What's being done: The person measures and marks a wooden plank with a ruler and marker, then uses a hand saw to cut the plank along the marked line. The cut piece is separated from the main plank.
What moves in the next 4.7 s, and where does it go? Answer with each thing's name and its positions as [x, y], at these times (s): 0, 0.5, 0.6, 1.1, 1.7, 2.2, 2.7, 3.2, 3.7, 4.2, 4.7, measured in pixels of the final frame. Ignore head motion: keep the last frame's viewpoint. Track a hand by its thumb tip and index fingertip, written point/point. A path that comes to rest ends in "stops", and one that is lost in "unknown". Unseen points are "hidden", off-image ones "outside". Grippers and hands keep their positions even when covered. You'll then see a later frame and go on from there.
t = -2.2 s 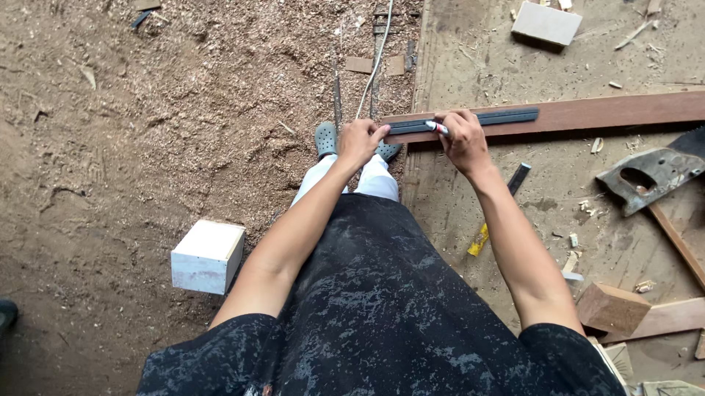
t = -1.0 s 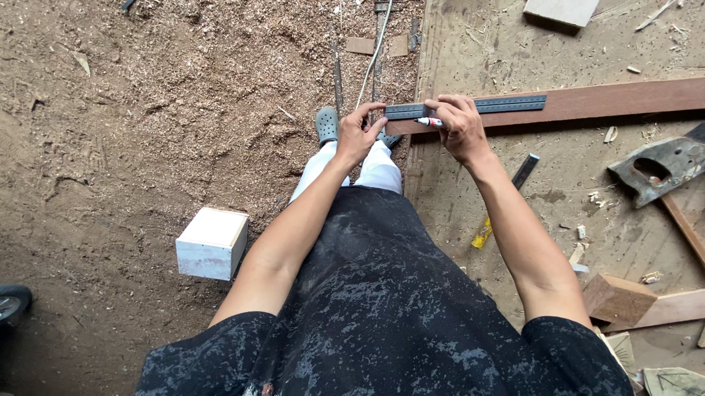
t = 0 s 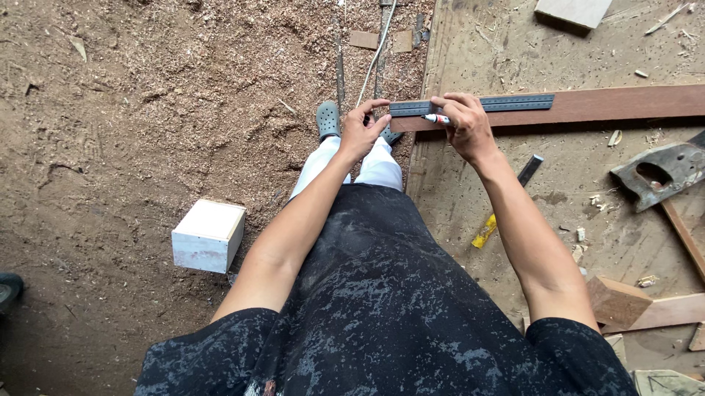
dark metal ruler: [473, 106] [474, 105] [474, 105] [475, 107] [475, 106] [475, 103] [471, 105] [459, 92] [468, 85] [467, 77] [468, 65]
white marker pen: [439, 119] [439, 118] [440, 119] [442, 119] [442, 117] [441, 115] [460, 107] [495, 120] [476, 131] [479, 113] [470, 126]
left hand: [388, 118]/[388, 103] [389, 119]/[389, 102] [389, 118]/[389, 102] [391, 117]/[390, 101] [389, 117]/[390, 100] [389, 114]/[390, 97] [380, 103]/[375, 88] [377, 78]/[371, 90] [392, 63]/[368, 62] [389, 77]/[364, 76] [398, 64]/[375, 61]
right hand: [446, 113]/[439, 108] [447, 111]/[435, 103] [448, 114]/[440, 109] [447, 116]/[438, 105] [447, 115]/[442, 110] [446, 111]/[438, 102] [446, 111]/[455, 89] [486, 122]/[480, 132] [473, 134]/[465, 137] [467, 123]/[481, 114] [466, 126]/[463, 116]

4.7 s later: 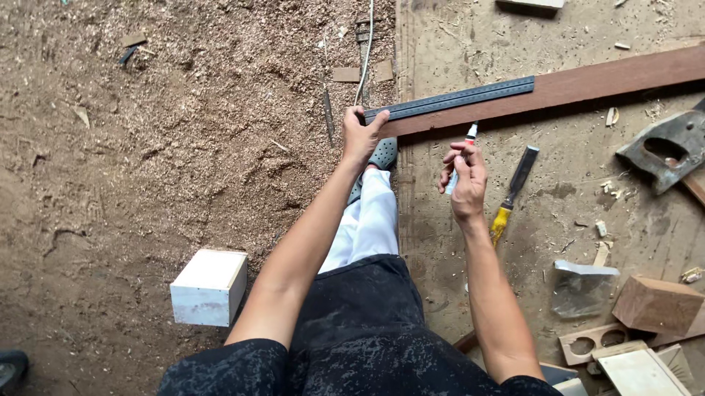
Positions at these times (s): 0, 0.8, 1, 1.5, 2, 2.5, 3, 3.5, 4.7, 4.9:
dark metal ruler: [449, 100] [446, 74] [448, 67] [448, 60] [447, 59] [447, 61] [449, 60] [449, 61] [459, 33] [456, 38]
white marker pen: [462, 157] [479, 121] [468, 94] [453, 81] [452, 79] [452, 81] [453, 80] [492, 71] [483, 55] [480, 56]
left hand: [386, 112]/[365, 113] [384, 81]/[361, 79] [385, 78]/[361, 75] [384, 74]/[362, 73] [382, 72]/[361, 71] [383, 73]/[362, 71] [384, 71]/[362, 70] [385, 71]/[362, 70] [346, 78]/[341, 87] [348, 78]/[341, 87]
right hand: [458, 158]/[452, 150] [461, 107]/[449, 108] [436, 92]/[439, 81] [424, 81]/[426, 70] [422, 80]/[425, 70] [422, 80]/[423, 71] [422, 79]/[425, 69] [465, 52]/[456, 44] [463, 49]/[479, 33] [460, 42]/[473, 39]

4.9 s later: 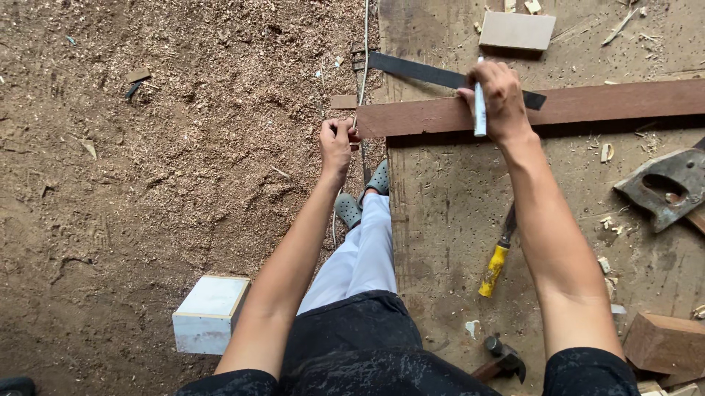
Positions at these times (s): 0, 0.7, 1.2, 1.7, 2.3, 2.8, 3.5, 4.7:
dark metal ruler: [455, 80] [450, 108] stops
white marker pen: [480, 98] [484, 123] [484, 126] [483, 127] [482, 127] [479, 127] [484, 127] [464, 125]
left hand: [347, 117]/[341, 126] [363, 98]/[349, 105] [363, 112]/[347, 119] [360, 115]/[342, 125] [359, 113]/[343, 126] [367, 123]/[345, 130] [367, 124]/[347, 131] [406, 112]/[398, 106]
right hand: [460, 85]/[473, 82] [457, 117]/[473, 103] [456, 115]/[467, 104] [456, 115]/[469, 104] [448, 115]/[466, 95] [447, 114]/[460, 98] [450, 115]/[469, 103] [438, 110]/[455, 105]

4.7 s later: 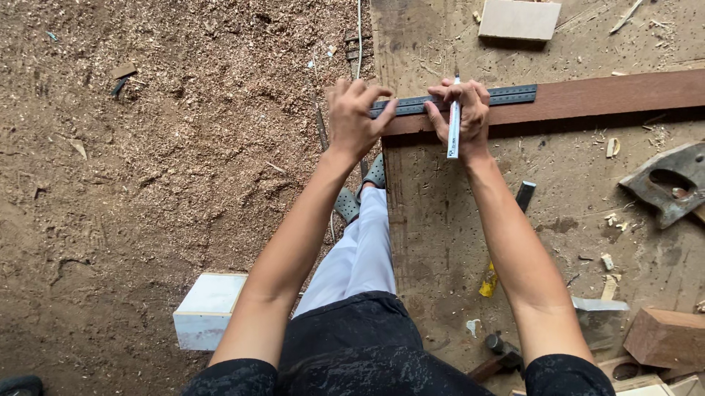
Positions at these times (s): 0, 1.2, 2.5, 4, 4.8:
white marker pen: [455, 117] [445, 119] [443, 128] [448, 126] [436, 127]
left hand: [394, 104]/[385, 98] [400, 111]/[398, 103] [401, 114]/[400, 104] stops
right hand: [428, 101]/[445, 95] [412, 121]/[413, 111] [411, 124]/[418, 115] [416, 126]/[415, 120] [409, 129]/[412, 117]

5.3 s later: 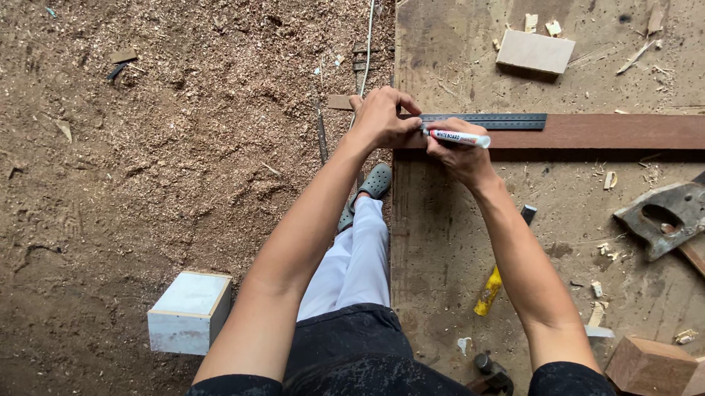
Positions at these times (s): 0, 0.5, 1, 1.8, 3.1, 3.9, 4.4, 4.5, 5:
dark metal ruler: [455, 121] [455, 125] [476, 108] [423, 136] [425, 134] [415, 137] stops
white marker pen: [456, 136] [483, 141] [519, 128] [438, 179] [480, 173] [486, 143] [463, 146] [464, 145] [478, 134]
black marker cap: hidden hidden hidden hidden [473, 188] [551, 49] stops
left hand: [418, 126]/[416, 116] [425, 124]/[418, 108] [342, 95]/[346, 97] [392, 139]/[397, 134] [423, 161]/[425, 119] [415, 173]/[417, 98] [417, 175]/[420, 101] stops
right hand: [426, 138]/[429, 126] [480, 115]/[475, 107] [497, 111]/[515, 108] [428, 154]/[442, 166] [477, 144]/[498, 144] [484, 111]/[495, 121] [462, 120]/[470, 119] [463, 119]/[471, 116] [456, 114]/[458, 111]

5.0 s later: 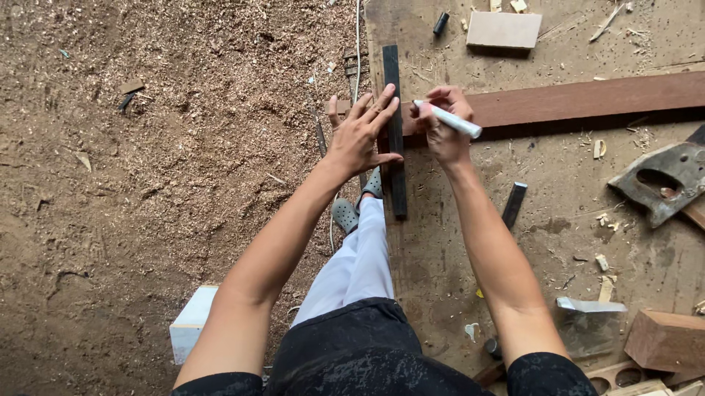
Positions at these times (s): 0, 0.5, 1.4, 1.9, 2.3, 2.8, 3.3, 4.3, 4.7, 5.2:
dark metal ruler: [395, 132] [390, 133] [389, 135] [389, 135] [389, 138] [392, 139] [389, 142] [466, 234] stops
white marker pen: [448, 119] [441, 115] [430, 132] [425, 134] [422, 134] [432, 119] [456, 138] [506, 225] [530, 218] [505, 232]
black marker cap: [441, 23] [441, 23] [441, 23] [441, 23] [441, 23] [441, 23] [441, 23] [441, 23] [509, 135] [507, 294]
left hand: [399, 166]/[392, 99] [400, 168]/[393, 99] [404, 167]/[396, 98] [402, 164]/[397, 100] [402, 163]/[398, 97] [401, 166]/[396, 101] [403, 167]/[395, 105] [470, 91]/[463, 76] [473, 94]/[480, 95] [453, 206]/[460, 201]
right hand: [422, 103]/[426, 100] [438, 103]/[421, 105] [415, 110]/[411, 114] [416, 121]/[414, 114] [410, 121]/[409, 113] [414, 106]/[409, 113] [439, 133]/[430, 140] [511, 218]/[499, 209] [538, 213]/[530, 202] [501, 230]/[491, 220]

